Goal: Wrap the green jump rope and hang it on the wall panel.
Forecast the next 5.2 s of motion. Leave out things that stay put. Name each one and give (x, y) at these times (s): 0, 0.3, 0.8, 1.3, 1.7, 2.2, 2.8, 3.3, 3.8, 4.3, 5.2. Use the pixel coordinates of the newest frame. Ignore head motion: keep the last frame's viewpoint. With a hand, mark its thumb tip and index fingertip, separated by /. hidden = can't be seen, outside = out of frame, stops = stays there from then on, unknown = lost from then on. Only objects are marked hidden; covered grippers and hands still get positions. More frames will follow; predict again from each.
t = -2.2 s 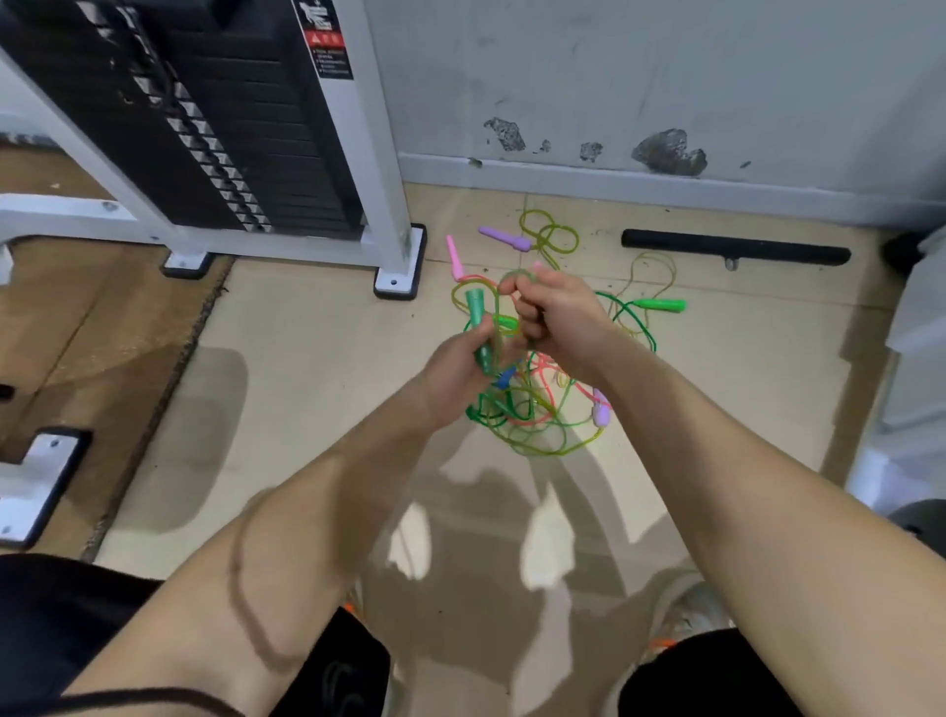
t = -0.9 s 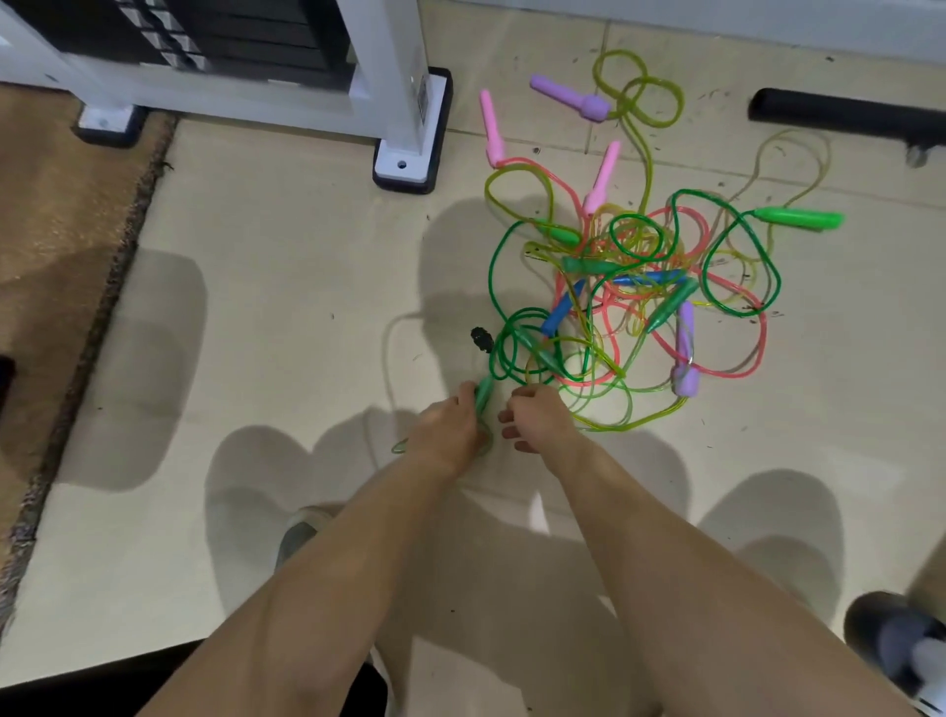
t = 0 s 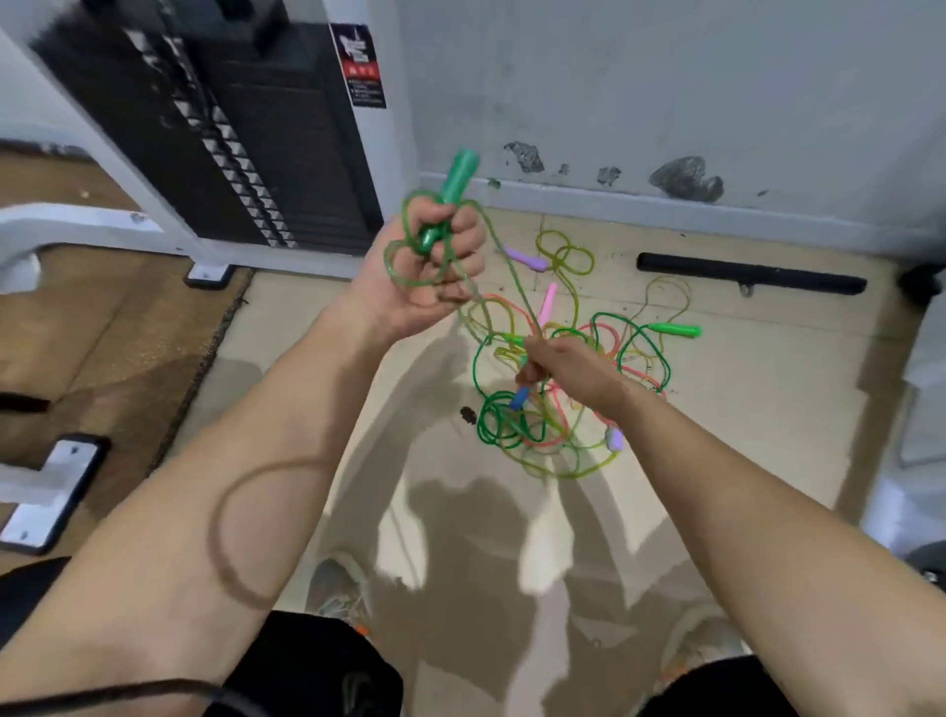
green jump rope: (443, 214) (415, 256) (518, 295) (483, 167) (443, 253) (631, 328) (547, 211) (503, 174) (471, 335) (517, 322) (590, 431)
left hand: (469, 219)/(459, 233) (432, 265)/(436, 268) (541, 315)/(521, 330) (524, 131)/(498, 175) (462, 255)/(467, 260) (626, 350)/(627, 366) (616, 180)/(616, 197) (568, 144)/(564, 161) (441, 349)/(424, 341) (529, 323)/(508, 370) (597, 459)/(625, 445)
right hand: (526, 343)/(530, 384) (608, 279)/(607, 322) (676, 161)/(614, 216) (473, 465)/(459, 428) (597, 408)/(609, 453) (701, 105)/(672, 198) (556, 459)/(568, 399) (584, 387)/(573, 421) (638, 388)/(665, 378) (676, 365)/(649, 370) (637, 295)/(628, 284)

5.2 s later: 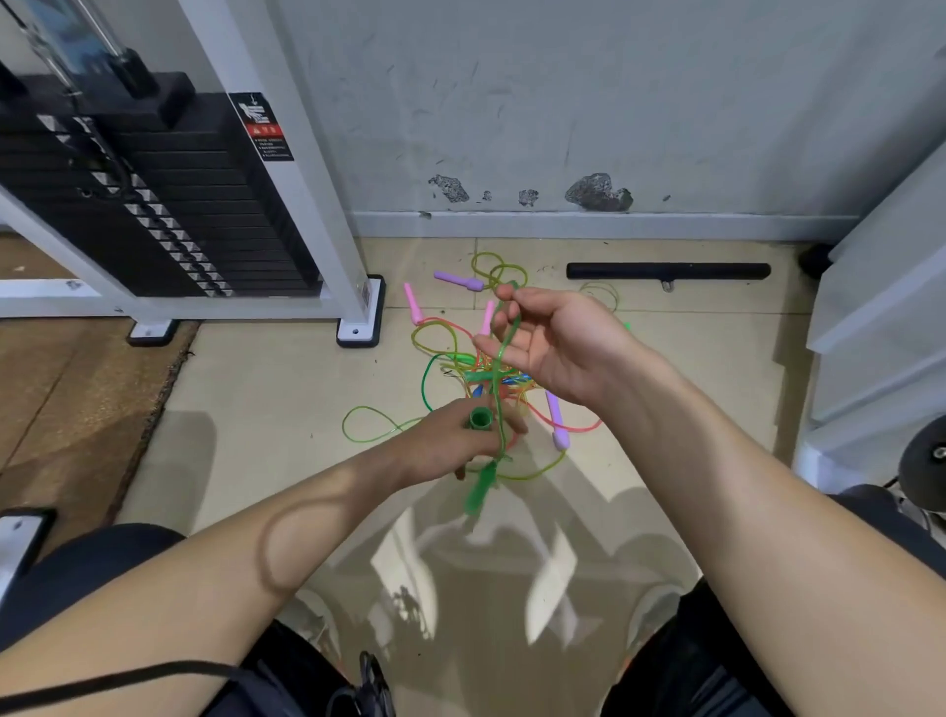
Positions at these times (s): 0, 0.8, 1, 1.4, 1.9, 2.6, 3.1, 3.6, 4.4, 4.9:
green jump rope: (485, 424) (465, 384) (477, 376) (502, 393) (506, 403) (509, 417) (475, 382) (458, 388) (470, 369) (481, 376)
left hand: (496, 449)/(525, 434) (471, 359)/(477, 373) (445, 322)/(475, 366) (477, 369)/(486, 345) (499, 394)/(505, 352) (496, 394)/(480, 425) (470, 369)/(453, 408) (449, 336)/(458, 357) (436, 319)/(460, 332) (461, 327)/(489, 337)
right hand: (506, 300)/(494, 292) (475, 372)/(475, 407) (514, 348)/(503, 379) (502, 373)/(482, 392) (477, 380)/(494, 405) (501, 455)/(492, 442) (482, 374)/(512, 403) (479, 369)/(491, 387) (453, 384)/(482, 349) (458, 369)/(464, 366)

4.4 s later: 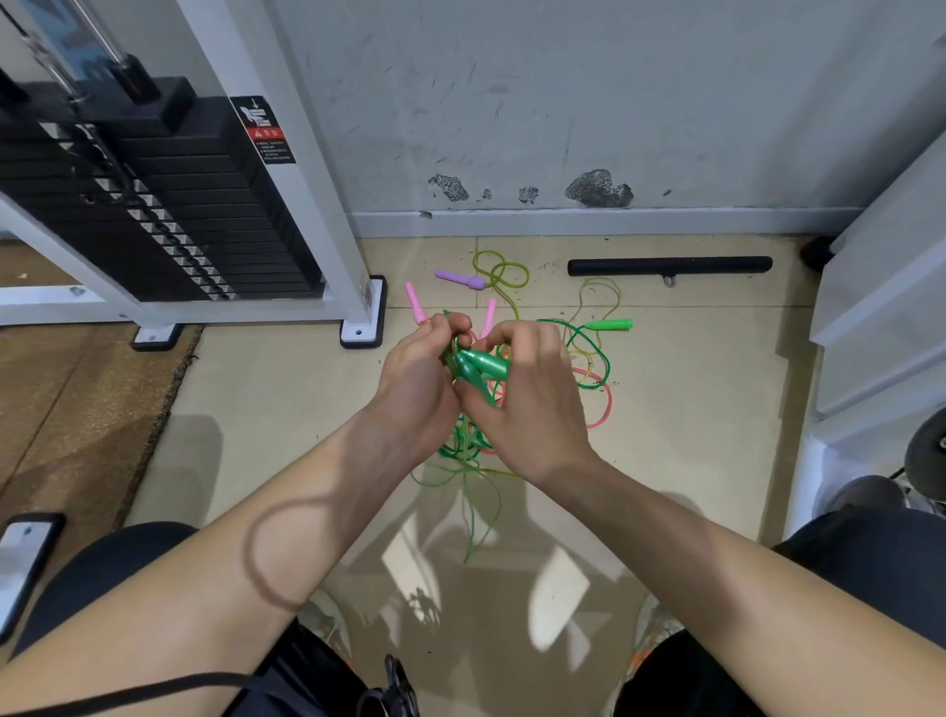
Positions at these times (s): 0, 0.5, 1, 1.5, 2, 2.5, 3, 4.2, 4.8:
green jump rope: (477, 368) (489, 374) (469, 390) (437, 371) (446, 383) (444, 377) (476, 396) (481, 344) (472, 354)
left hand: (442, 319)/(467, 331) (468, 326)/(495, 335) (451, 329)/(475, 336) (425, 312)/(447, 329) (436, 342)/(457, 339) (440, 338)/(464, 338) (440, 352)/(463, 356) (435, 336)/(445, 319) (429, 318)/(446, 316)
right hand: (460, 383)/(488, 347) (465, 367)/(471, 365) (467, 358)/(458, 382) (489, 351)/(475, 369) (490, 366)/(479, 366) (493, 372)/(484, 377) (494, 377)/(482, 383) (484, 361)/(465, 376) (469, 399)/(464, 397)

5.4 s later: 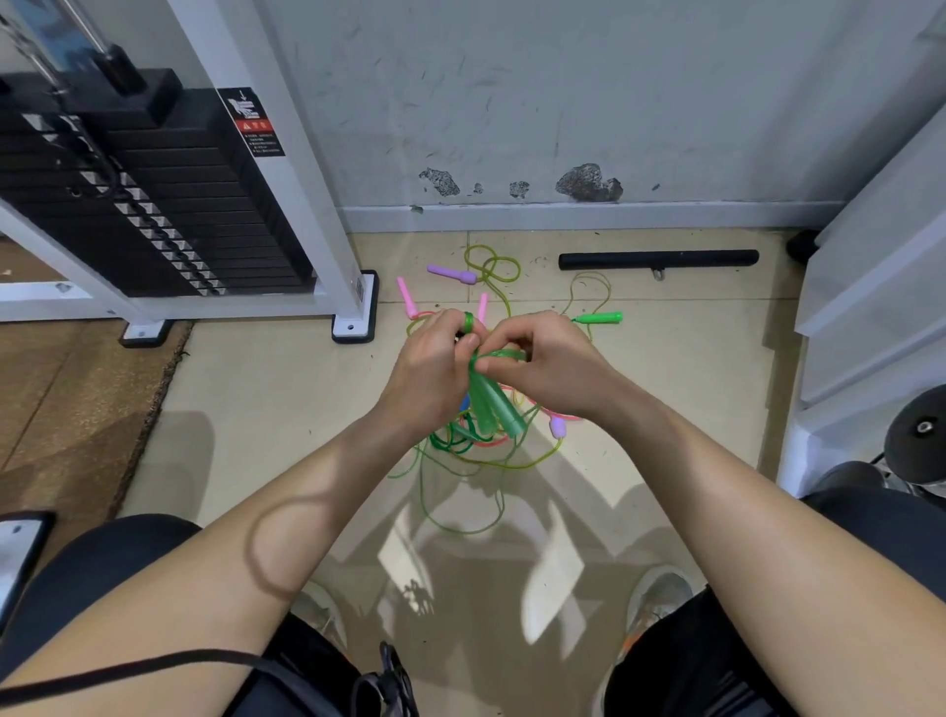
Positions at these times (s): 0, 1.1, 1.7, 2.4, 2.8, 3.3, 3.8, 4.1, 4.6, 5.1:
green jump rope: (492, 395) (456, 345) (482, 380) (496, 376) (493, 375) (493, 373) (485, 375) (498, 387) (500, 374) (500, 368)
left hand: (466, 336)/(477, 342) (398, 306)/(414, 303) (451, 322)/(466, 328) (448, 317)/(468, 322) (462, 333)/(470, 338) (466, 333)/(470, 339) (474, 350)/(469, 340) (480, 357)/(474, 345) (493, 352)/(475, 333) (479, 339)/(470, 326)
right hand: (478, 363)/(478, 365) (457, 388)/(460, 416) (489, 362)/(482, 358) (484, 348)/(476, 356) (485, 349)/(480, 358) (490, 346)/(491, 358) (486, 344)/(499, 355) (486, 343)/(495, 359) (488, 349)/(496, 347) (496, 339)/(502, 344)

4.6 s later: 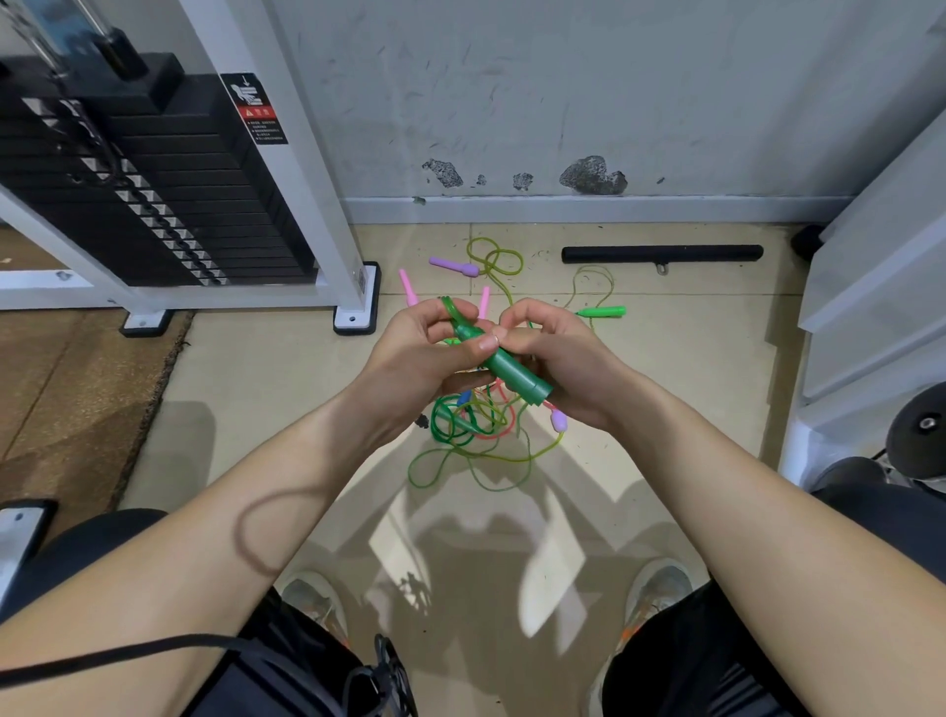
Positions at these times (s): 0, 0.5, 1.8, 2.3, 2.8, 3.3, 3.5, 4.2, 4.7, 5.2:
green jump rope: (506, 365) (506, 359) (501, 370) (505, 358) (461, 321) (476, 357) (500, 363) (452, 320) (493, 341) (471, 317)
left hand: (499, 342)/(481, 323) (484, 330)/(475, 317) (488, 340)/(471, 332) (481, 324)/(469, 318) (430, 303)/(409, 312) (478, 342)/(454, 333) (483, 337)/(461, 331) (441, 295)/(409, 298) (474, 319)/(449, 312) (446, 296)/(423, 302)
right hand: (494, 339)/(502, 338) (501, 330)/(508, 335) (487, 350)/(510, 342) (494, 343)/(499, 354) (473, 368)/(461, 380) (481, 351)/(483, 357) (510, 340)/(509, 345) (465, 361)/(468, 393) (509, 316)/(516, 317) (488, 343)/(477, 357)

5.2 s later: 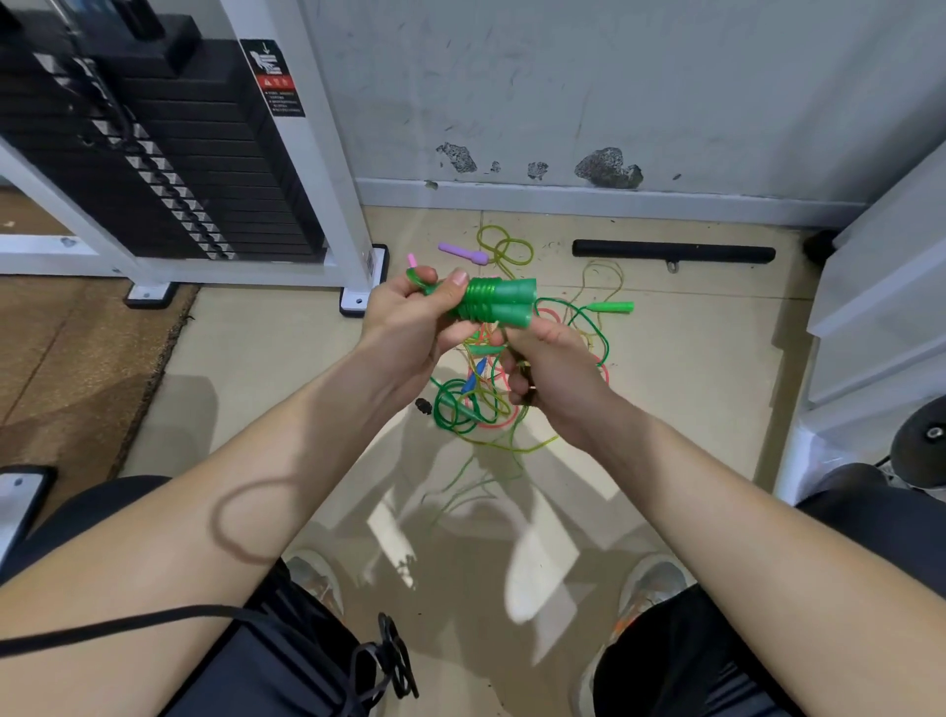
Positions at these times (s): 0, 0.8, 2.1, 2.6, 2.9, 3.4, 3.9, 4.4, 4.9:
green jump rope: (489, 302) (499, 331) (479, 310) (499, 346) (501, 327) (495, 316) (485, 310) (490, 310) (475, 307)
left hand: (465, 279)/(441, 284) (488, 300)/(460, 293) (458, 285)/(426, 290) (491, 317)/(471, 318) (492, 301)/(481, 313) (475, 296)/(469, 308) (461, 284)/(431, 294) (475, 285)/(442, 303) (500, 305)/(444, 301)
right hand: (504, 330)/(493, 343) (520, 320)/(530, 323) (502, 339)/(500, 343) (521, 330)/(535, 331) (542, 300)/(545, 309) (534, 315)/(527, 313) (535, 322)/(523, 338) (516, 310)/(530, 304) (505, 309)/(518, 313)

